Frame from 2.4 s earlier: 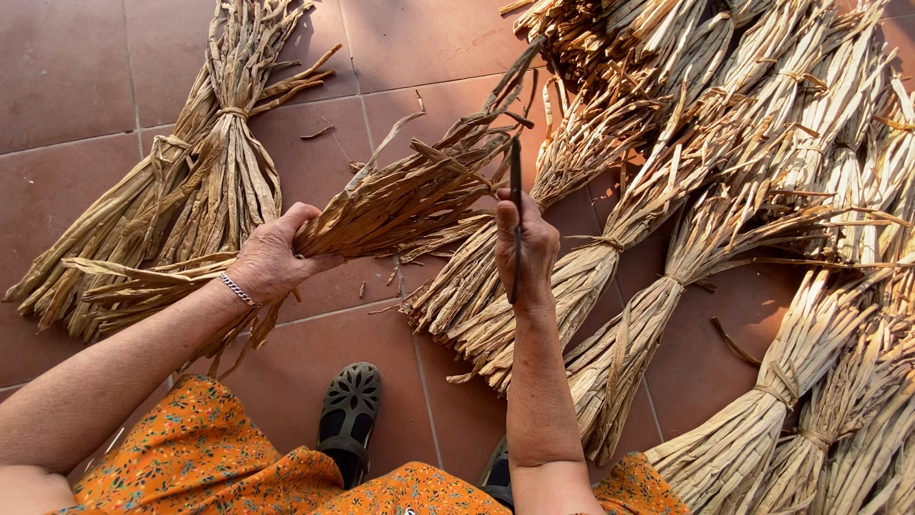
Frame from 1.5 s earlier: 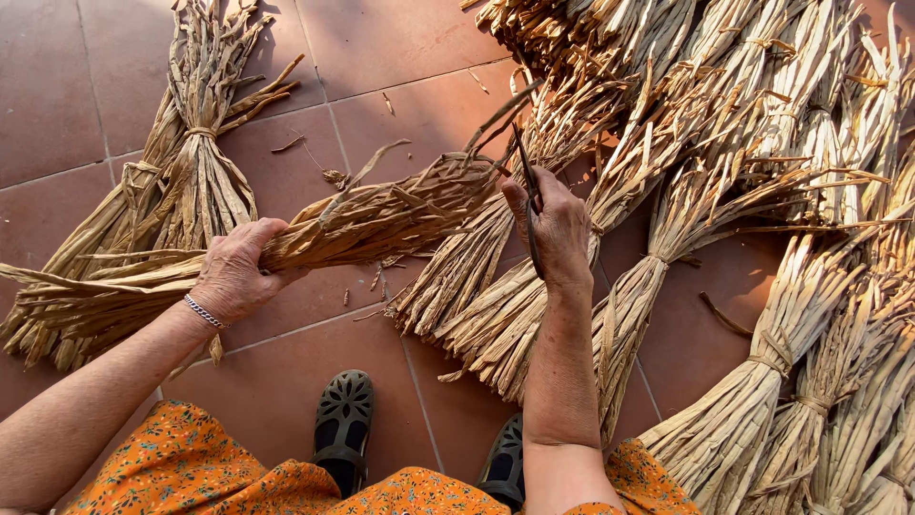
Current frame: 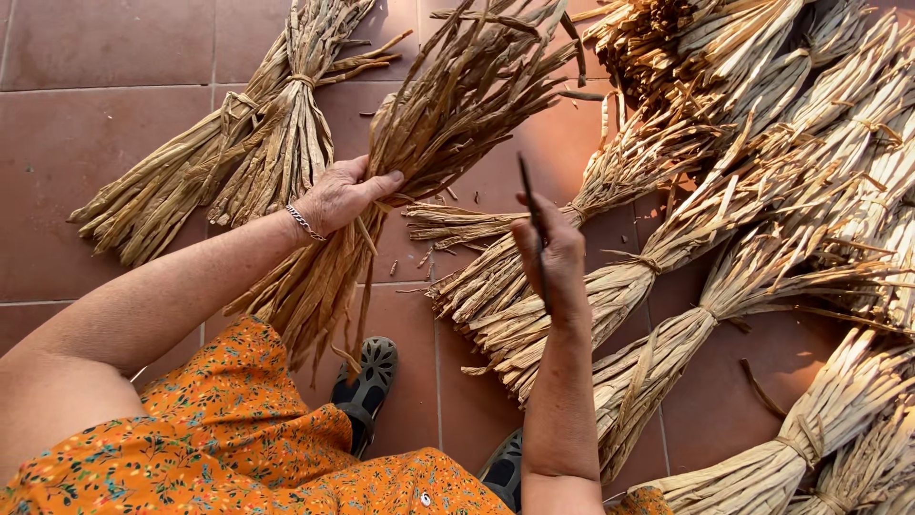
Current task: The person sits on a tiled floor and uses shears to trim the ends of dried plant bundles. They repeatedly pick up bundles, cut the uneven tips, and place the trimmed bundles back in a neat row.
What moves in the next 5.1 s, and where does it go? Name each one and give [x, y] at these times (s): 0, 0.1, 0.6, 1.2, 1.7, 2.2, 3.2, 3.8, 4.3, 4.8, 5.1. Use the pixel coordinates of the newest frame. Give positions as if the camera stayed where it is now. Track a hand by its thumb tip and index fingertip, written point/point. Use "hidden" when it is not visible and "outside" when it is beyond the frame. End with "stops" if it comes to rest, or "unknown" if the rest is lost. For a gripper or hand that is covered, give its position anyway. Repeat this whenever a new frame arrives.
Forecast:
black metal shears: [538, 229] [513, 235] [486, 225] [515, 227] [532, 219] [508, 232] [521, 260] [525, 255] [523, 217] [536, 217] [533, 218]
tied bundle of tan dried stalks: [379, 186] [381, 186] [398, 191] [405, 190] [405, 193] [408, 197] [428, 215] [430, 212] [424, 208] stops
left hand: [397, 177]/[400, 168] [399, 178]/[402, 176] [417, 180]/[412, 186] [421, 182]/[415, 178] [420, 186]/[415, 189] [415, 183]/[425, 192] [429, 190]/[438, 183] [434, 197]/[447, 184] [431, 199]/[440, 182] [427, 204]/[435, 184] [428, 212]/[433, 191]
right hand: [514, 221]/[521, 196] [479, 232]/[502, 199] [452, 232]/[494, 191] [493, 219]/[515, 190] [526, 213]/[516, 204] [492, 218]/[497, 229] [522, 217]/[518, 210] [527, 211]/[524, 208] [518, 206]/[499, 203] [551, 201]/[511, 204] [553, 195]/[509, 206]

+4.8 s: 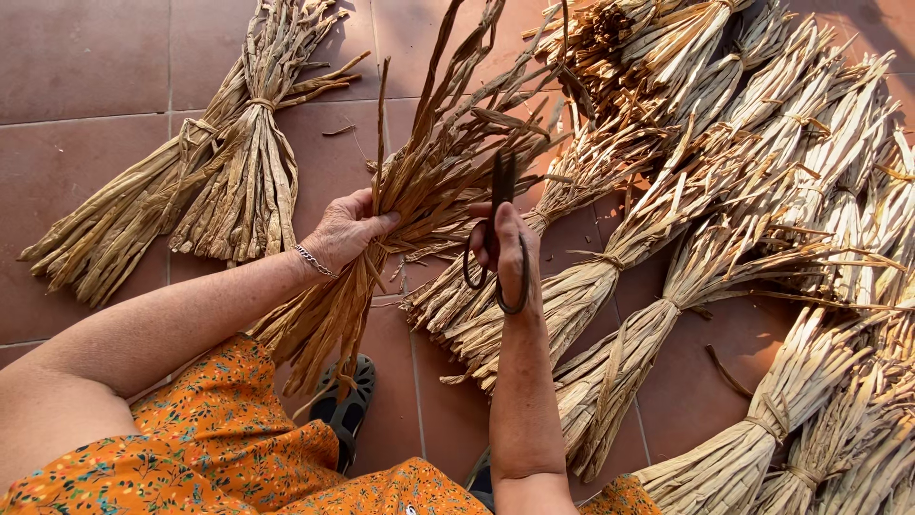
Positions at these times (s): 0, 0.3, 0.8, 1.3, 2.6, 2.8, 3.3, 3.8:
black metal shears: [499, 222] [497, 223] [506, 228] [568, 225] [518, 219] [513, 215] [530, 217] [532, 222]
tied bundle of tan dried stalks: [393, 225] [387, 226] [385, 229] [378, 228] [368, 221] stops
left hand: [395, 218]/[402, 198] [395, 225]/[399, 204] [394, 232]/[401, 207] [389, 231]/[396, 209] [380, 232]/[384, 208] stops
right hand: [511, 205]/[475, 211] [513, 199]/[473, 214] [523, 200]/[482, 219] [608, 217]/[547, 204] [484, 221]/[526, 196] [481, 217]/[525, 192] [509, 195]/[521, 204] [496, 209]/[533, 197]

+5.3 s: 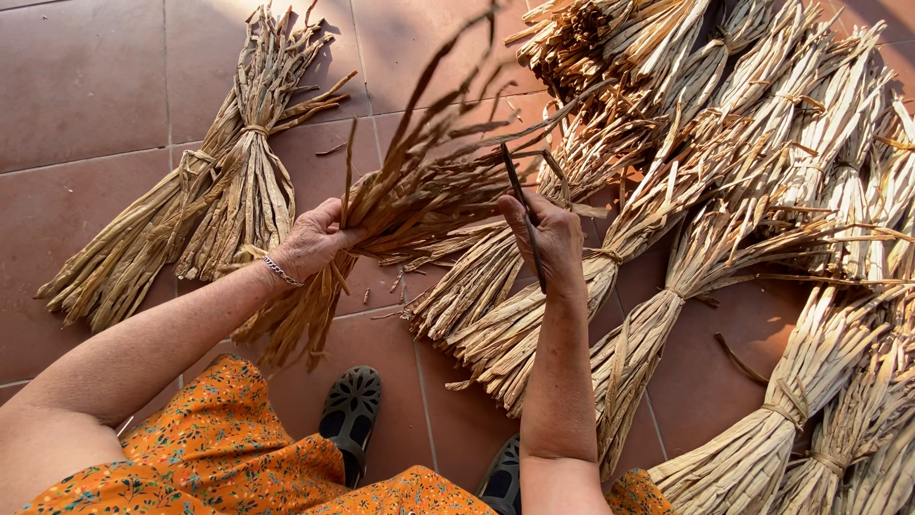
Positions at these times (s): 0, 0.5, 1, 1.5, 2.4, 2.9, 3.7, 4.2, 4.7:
black metal shears: [525, 212] [519, 211] [516, 214] [521, 215] [573, 214] [588, 208] [573, 214] [621, 222] [512, 233]
left hand: [365, 234]/[371, 208] [374, 227]/[380, 209] [375, 238]/[379, 220] [371, 240]/[375, 222] [368, 242]/[373, 220] [376, 242]/[377, 224] [364, 245]/[367, 226] [354, 221]/[362, 203] [359, 207]/[368, 191]
right hand: [503, 203]/[511, 202] [507, 206]/[506, 186] [487, 210]/[513, 187] [507, 209]/[507, 202] [561, 197]/[565, 203] [599, 197]/[567, 194] [560, 200]/[570, 204] [651, 211]/[600, 209] [492, 226]/[494, 208]

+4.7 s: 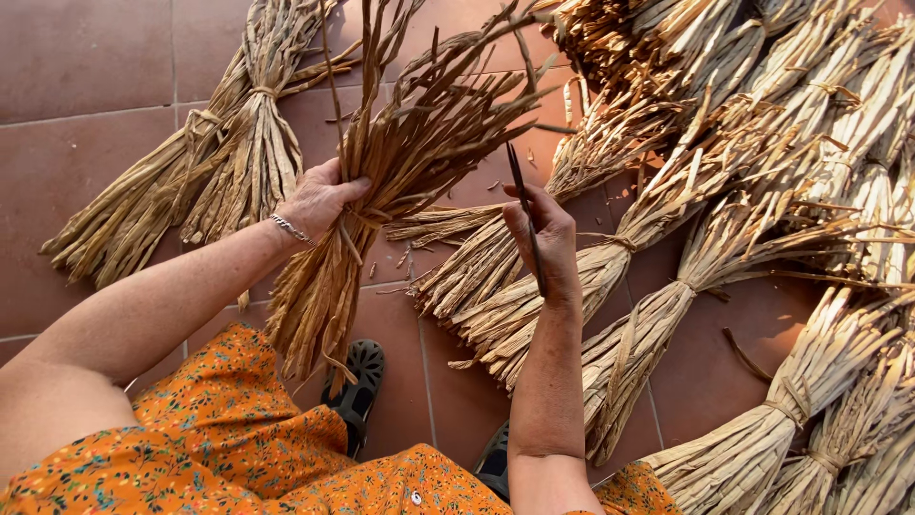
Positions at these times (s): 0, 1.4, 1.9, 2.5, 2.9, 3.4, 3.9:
black metal shears: [526, 215] [450, 233] [473, 220] [715, 476] [712, 484] [783, 496] outside
tied bundle of tan dried stalks: [365, 193] [362, 177] [429, 201] [759, 413] [717, 383] stops
tied bundle of brownish dried stalks: [825, 462] [825, 462] [825, 462] [825, 462] [825, 462] outside outside
left hand: [368, 180]/[378, 164] [350, 137]/[355, 126] [398, 146]/[412, 137] [418, 214]/[422, 198] [413, 236]/[417, 217] [397, 244]/[393, 229] [468, 252]/[466, 242]
right hand: [506, 206]/[508, 188] [412, 241]/[430, 218] [442, 234]/[461, 196] [707, 454]/[719, 444] [718, 447]/[713, 459] [752, 474]/[798, 501] [833, 503]/outside

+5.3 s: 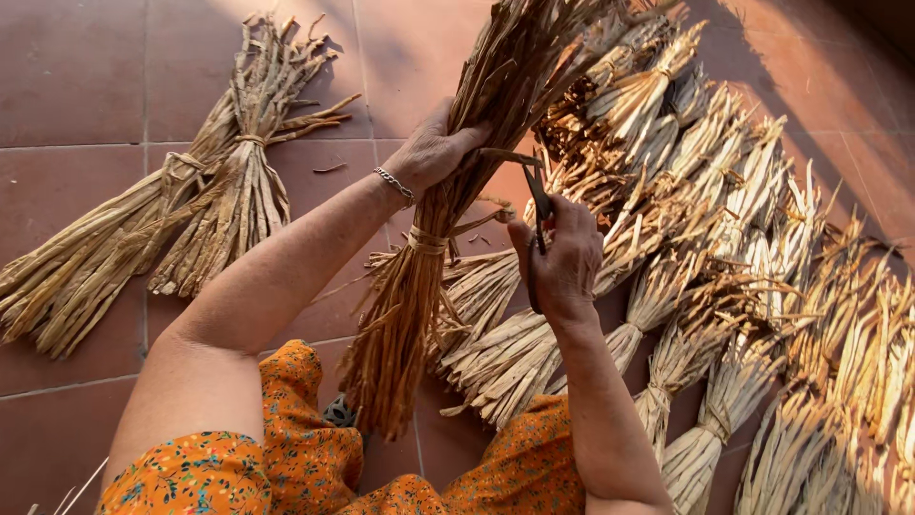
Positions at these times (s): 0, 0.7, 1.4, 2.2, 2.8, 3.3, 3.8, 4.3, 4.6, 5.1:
black metal shears: [539, 222] [574, 239] [538, 255] [582, 270] [571, 257] [567, 263] [566, 263] [632, 265] [637, 272] [643, 271]
tied bundle of brownish dried stalks: [436, 215] [426, 231] [383, 210] [396, 224] [394, 230] [391, 232] [388, 233] [368, 218] stops
left hand: [487, 126]/[485, 111] [476, 143]/[480, 145] [428, 109]/[441, 104] [457, 183]/[473, 161] [457, 175]/[470, 168] [460, 185]/[479, 168] [459, 187]/[474, 174] [439, 175]/[445, 161] [435, 181]/[433, 164] [437, 209]/[452, 178]
right hand: [510, 225]/[544, 206] [588, 237]/[551, 238] [548, 249]/[516, 243] [565, 249]/[578, 240] [567, 250]/[555, 244] [553, 250]/[566, 231] [559, 253]/[558, 251] [633, 260]/[617, 229] [639, 263]/[620, 249] [648, 255]/[623, 243]

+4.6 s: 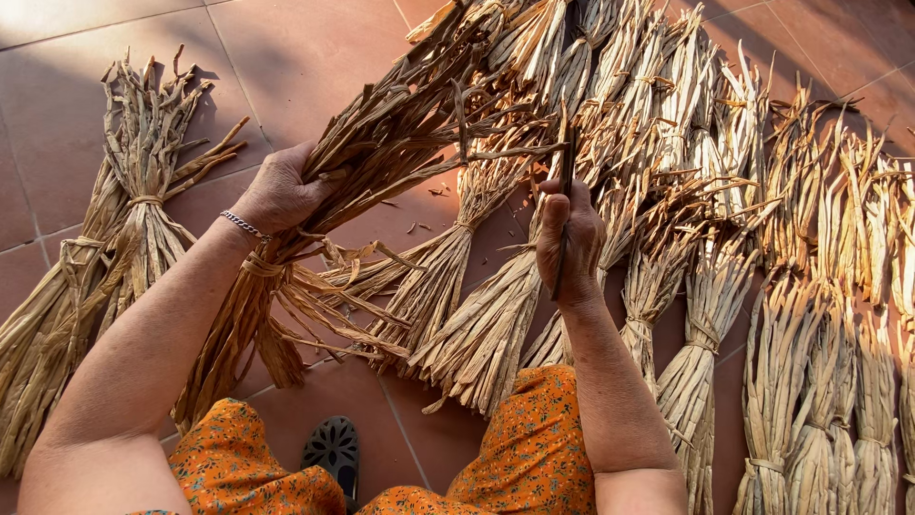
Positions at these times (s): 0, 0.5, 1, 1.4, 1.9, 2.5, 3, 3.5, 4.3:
black metal shears: [565, 207] [574, 204] [546, 209] [542, 216] [569, 202] [583, 207] [553, 220] [556, 222] [543, 228]
tied bundle of brownish dried stalks: [284, 236] [282, 238] [288, 247] [291, 251] [286, 253] [282, 252] [275, 251] [267, 256] [251, 247]
left hand: [344, 177]/[340, 160] [352, 205]/[360, 168] [359, 227]/[364, 186] [359, 238]/[368, 196] [354, 243]/[367, 198] [347, 239]/[362, 199] [327, 241]/[348, 195] [325, 252]/[351, 212] [304, 223]/[323, 186]
right hand: [559, 198]/[546, 188] [569, 187]/[550, 181] [532, 203]/[536, 198] [527, 207]/[529, 204] [576, 193]/[547, 186] [596, 200]/[557, 203] [564, 196]/[529, 212] [554, 203]/[540, 213] [538, 206]/[520, 214]

